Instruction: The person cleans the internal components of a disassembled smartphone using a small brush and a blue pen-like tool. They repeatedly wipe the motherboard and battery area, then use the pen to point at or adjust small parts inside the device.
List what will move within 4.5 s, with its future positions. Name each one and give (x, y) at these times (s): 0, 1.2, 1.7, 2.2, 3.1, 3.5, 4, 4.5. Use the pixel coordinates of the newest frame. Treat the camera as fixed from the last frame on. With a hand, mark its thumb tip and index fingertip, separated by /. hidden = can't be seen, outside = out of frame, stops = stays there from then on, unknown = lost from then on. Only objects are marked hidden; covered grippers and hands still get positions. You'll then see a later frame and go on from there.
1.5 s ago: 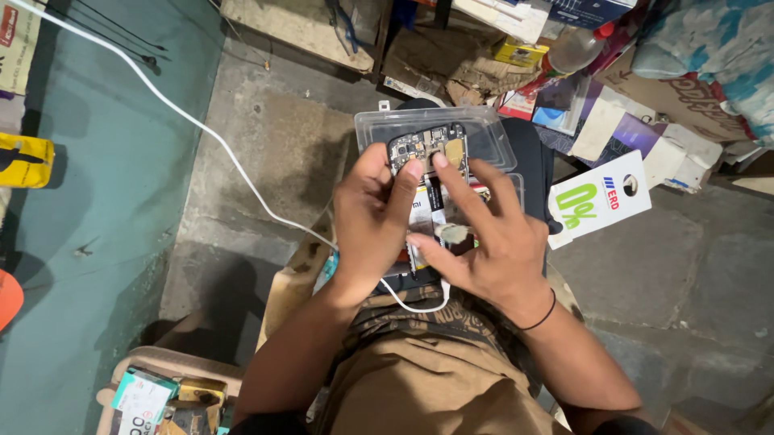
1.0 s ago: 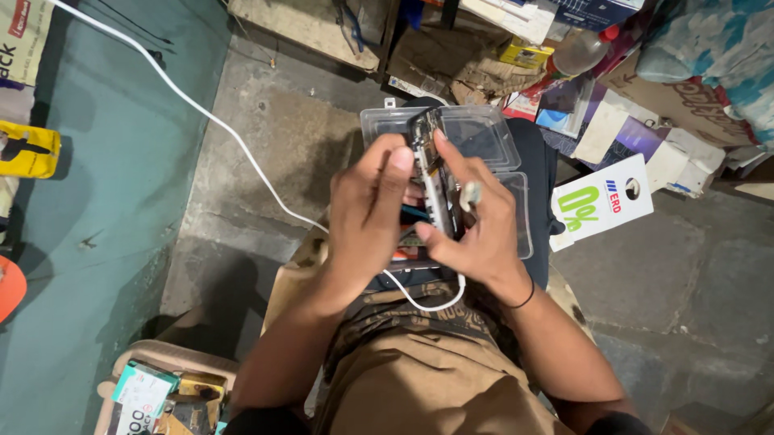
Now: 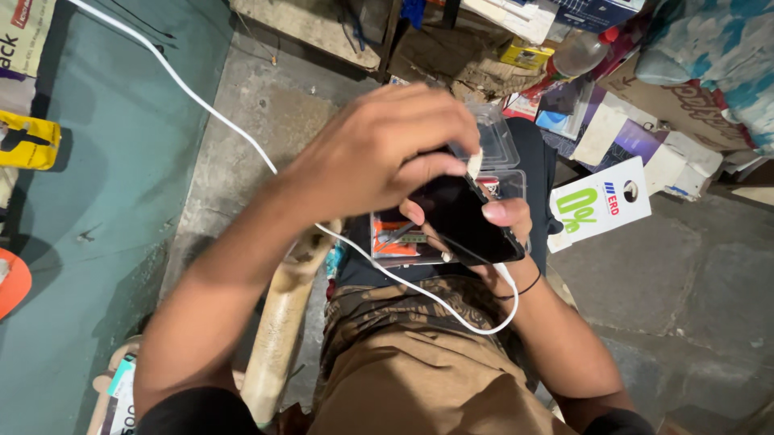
opened smartphone: (453, 210) (433, 206) (426, 200) stops
left hand: (462, 174)/(462, 156) (466, 98)/(459, 171) (465, 92)/(456, 167) (472, 86)/(459, 165) stops
right hand: (496, 211)/(430, 192) (496, 203)/(392, 187) (490, 198)/(388, 184) (491, 198)/(390, 182) (487, 199)/(389, 188) (488, 202)/(393, 184) (487, 201)/(393, 189) (487, 200)/(388, 192)

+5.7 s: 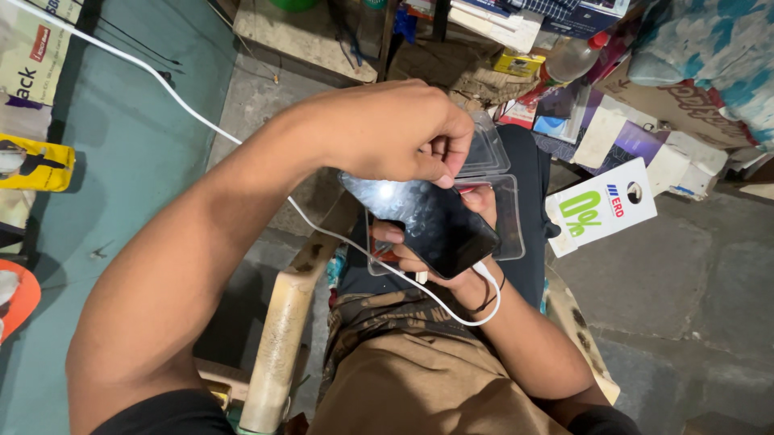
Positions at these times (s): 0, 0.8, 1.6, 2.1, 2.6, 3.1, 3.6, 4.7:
opened smartphone: (418, 211) (427, 212) (408, 179) (405, 190) (395, 194) (399, 195) (405, 202) (403, 186)
small white toothbrush: hidden hidden hidden (478, 161) (470, 160) (477, 150) (467, 122) (504, 216)
left hand: (439, 179)/(441, 168) (449, 181)/(455, 153) (393, 160)/(405, 136) (390, 167)/(407, 147) (383, 158)/(398, 146) (386, 161)/(398, 149) (394, 162)/(406, 150) (384, 149)/(399, 135)
right hand: (473, 195)/(391, 186) (475, 200)/(403, 184) (398, 217)/(417, 129) (423, 175)/(428, 150) (421, 175)/(425, 153) (427, 161)/(434, 140) (471, 114)/(460, 101) (512, 206)/(504, 195)

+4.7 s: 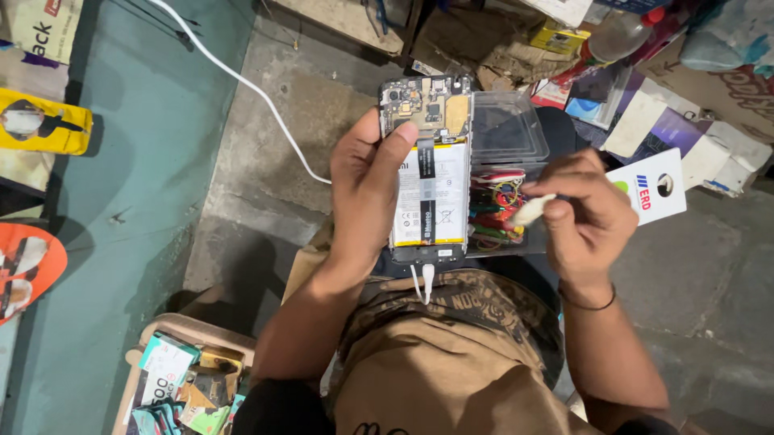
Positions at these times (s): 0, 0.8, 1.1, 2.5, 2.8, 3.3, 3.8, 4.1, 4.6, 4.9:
opened smartphone: (428, 169) (435, 154) (439, 152) (303, 110) (332, 118) (351, 124) (380, 112) stops
small white toothbrush: (536, 208) (514, 224) (522, 216) (474, 226) (461, 227) (569, 205) (653, 240) (576, 251) (550, 245) (494, 253)
blue precision screwdriver: hidden hidden hidden (439, 210) (432, 215) (499, 209) (517, 208) (477, 193) (457, 189) (440, 192)
left hand: (410, 127)/(427, 112) (415, 116)/(430, 103) (419, 111)/(433, 106) (243, 73)/(293, 64) (272, 71)/(328, 69) (296, 78)/(346, 70) (343, 69)/(400, 64) (346, 64)/(400, 53) (341, 64)/(394, 58) (344, 62)/(394, 52)
right hand: (547, 198)/(537, 184) (468, 228)/(466, 225) (473, 225)/(477, 222) (481, 233)/(481, 213) (464, 243)/(468, 222) (534, 213)/(542, 202) (575, 204)/(590, 191) (526, 200)/(549, 187) (503, 198)/(523, 183) (462, 216)/(482, 191)

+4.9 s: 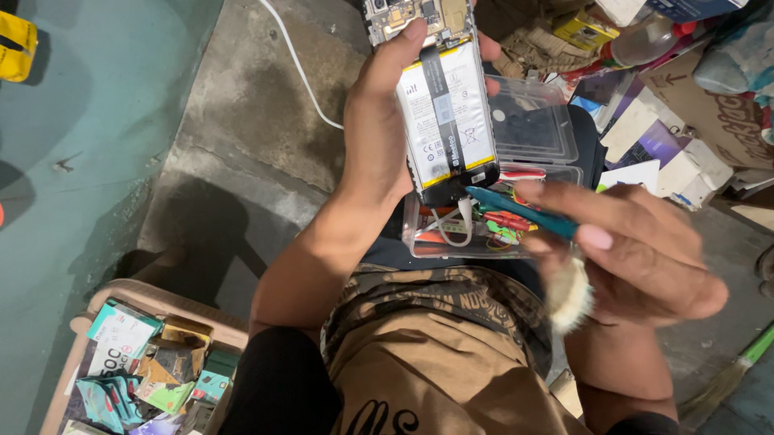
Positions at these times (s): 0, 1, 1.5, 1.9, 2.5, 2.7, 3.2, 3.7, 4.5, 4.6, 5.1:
opened smartphone: (438, 93) (423, 80) (426, 83) (429, 87) (458, 110) (466, 120) (480, 143) (480, 146) (481, 145) (479, 147) (456, 124)
small white toothbrush: (570, 286) (461, 241) (476, 235) (477, 234) (753, 76) (718, 62) (743, 70) (728, 65) (713, 65) (715, 71) (589, 189)
blue precision screwdriver: (522, 211) (460, 192) (468, 191) (470, 191) (698, 54) (678, 39) (684, 44) (680, 40) (664, 41) (666, 43) (567, 152)
left hand: (412, 25)/(470, 22) (401, 17)/(457, 2) (412, 22)/(463, 9) (415, 28)/(465, 15) (460, 57)/(510, 45) (465, 85)/(522, 57) (478, 115)/(524, 96) (482, 116)/(524, 92) (486, 115)/(527, 100) (483, 116)/(520, 99) (452, 98)/(506, 63)
right hand: (524, 233)/(572, 217) (452, 203)/(495, 209) (466, 199)/(506, 173) (473, 196)/(504, 185) (641, 72)/outside (644, 48)/outside (646, 58)/outside (640, 62)/outside (631, 76)/(757, 2) (637, 87)/(760, 12) (550, 201)/(565, 143)

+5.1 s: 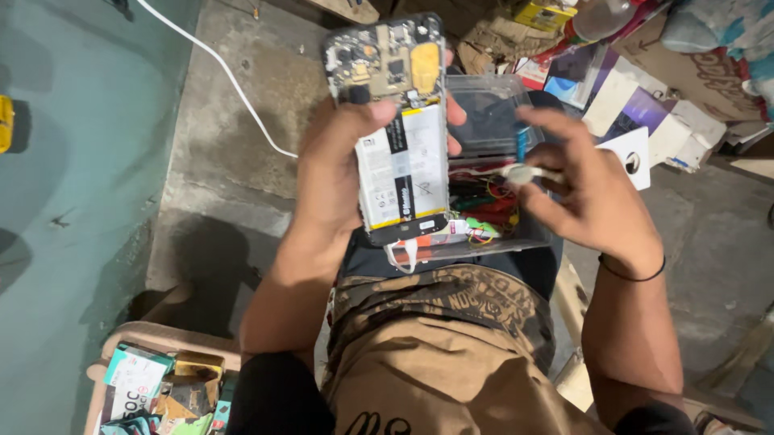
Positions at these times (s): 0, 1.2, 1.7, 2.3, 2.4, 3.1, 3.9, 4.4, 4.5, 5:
opened smartphone: (397, 130) (392, 125) (416, 144) (418, 148) (419, 149) (424, 152) (426, 153) stops
small white toothbrush: (535, 174) (471, 199) (471, 199) (471, 199) (471, 199) hidden hidden hidden hidden hidden
metal tweezers: hidden (564, 194) (636, 284) (633, 230) (619, 221) (505, 196) (498, 204) (491, 201) stops
left hand: (382, 107)/(438, 64) (376, 97)/(438, 55) (404, 114)/(459, 99) (406, 127)/(452, 94) (405, 128)/(446, 95) (409, 134)/(425, 101) (419, 143)/(443, 110) (423, 143)/(452, 115) (423, 143)/(453, 113) (426, 146)/(459, 124)
right hand: (518, 190)/(522, 131) (543, 215)/(543, 187) (593, 259)/(565, 226) (583, 226)/(583, 168) (563, 217)/(568, 168) (472, 166)/(508, 183) (463, 170)/(493, 188) (459, 173)/(484, 188) stops

